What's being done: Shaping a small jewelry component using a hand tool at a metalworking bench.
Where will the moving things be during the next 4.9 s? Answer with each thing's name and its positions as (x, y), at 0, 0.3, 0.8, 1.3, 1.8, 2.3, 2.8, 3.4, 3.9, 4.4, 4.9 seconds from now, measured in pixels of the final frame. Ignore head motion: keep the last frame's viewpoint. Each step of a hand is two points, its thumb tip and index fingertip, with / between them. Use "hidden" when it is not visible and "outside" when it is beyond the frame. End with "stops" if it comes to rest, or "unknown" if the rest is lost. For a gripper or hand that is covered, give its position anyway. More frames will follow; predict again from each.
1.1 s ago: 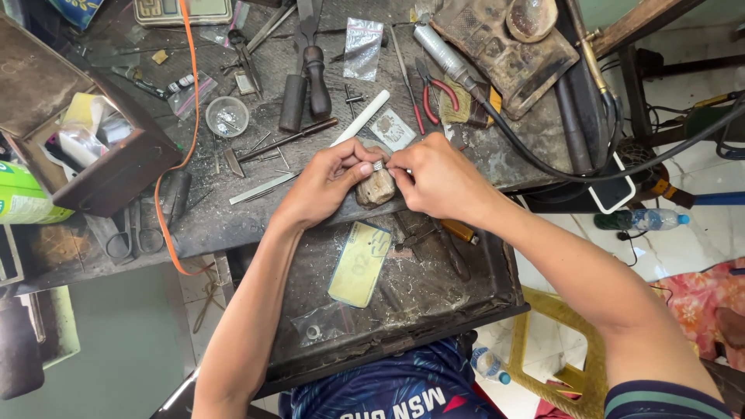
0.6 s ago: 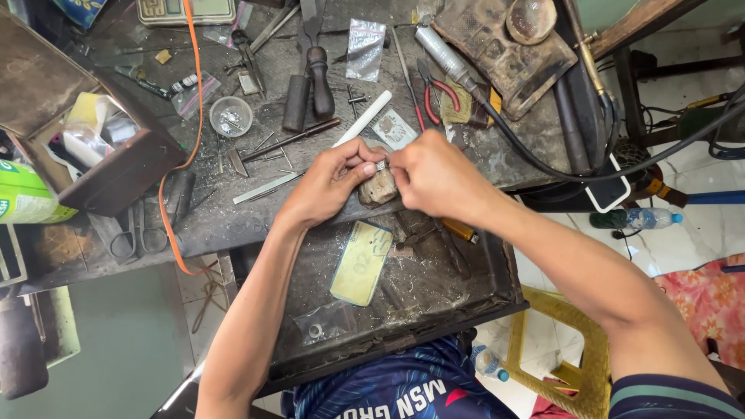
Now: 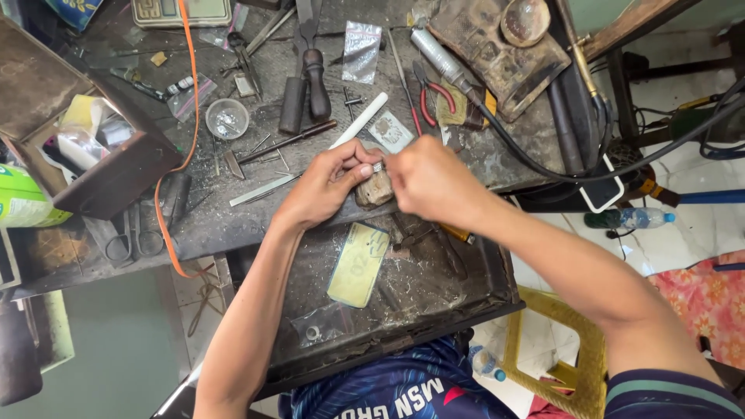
right hand: (401, 186)/(403, 200) (395, 182)/(401, 193) (394, 177)/(402, 187) (394, 183)/(401, 192) (391, 186)/(403, 193) (393, 195)/(405, 200) (396, 169)/(393, 180) (396, 170)/(383, 172) (394, 171)/(396, 181) (398, 172)/(407, 181) (392, 177)/(402, 183)

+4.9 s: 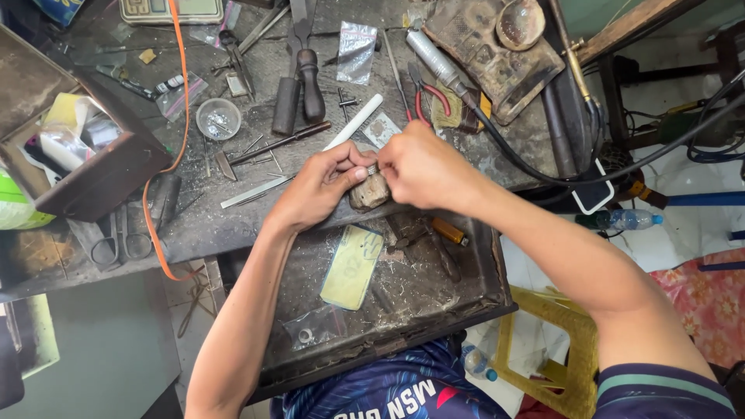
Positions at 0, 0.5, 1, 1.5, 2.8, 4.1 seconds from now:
small wooden-handled graver: hidden hidden hidden (435, 204) (432, 214) (427, 217)
left hand: (366, 171)/(367, 169) (367, 170)/(368, 170) (366, 171)/(369, 167) (365, 168)/(375, 162) (363, 168)/(373, 161) (363, 169)/(373, 149)
right hand: (388, 179)/(398, 185) (388, 184)/(397, 191) (386, 177)/(395, 184) (415, 180)/(409, 172) (411, 195)/(408, 190) (407, 198)/(402, 194)

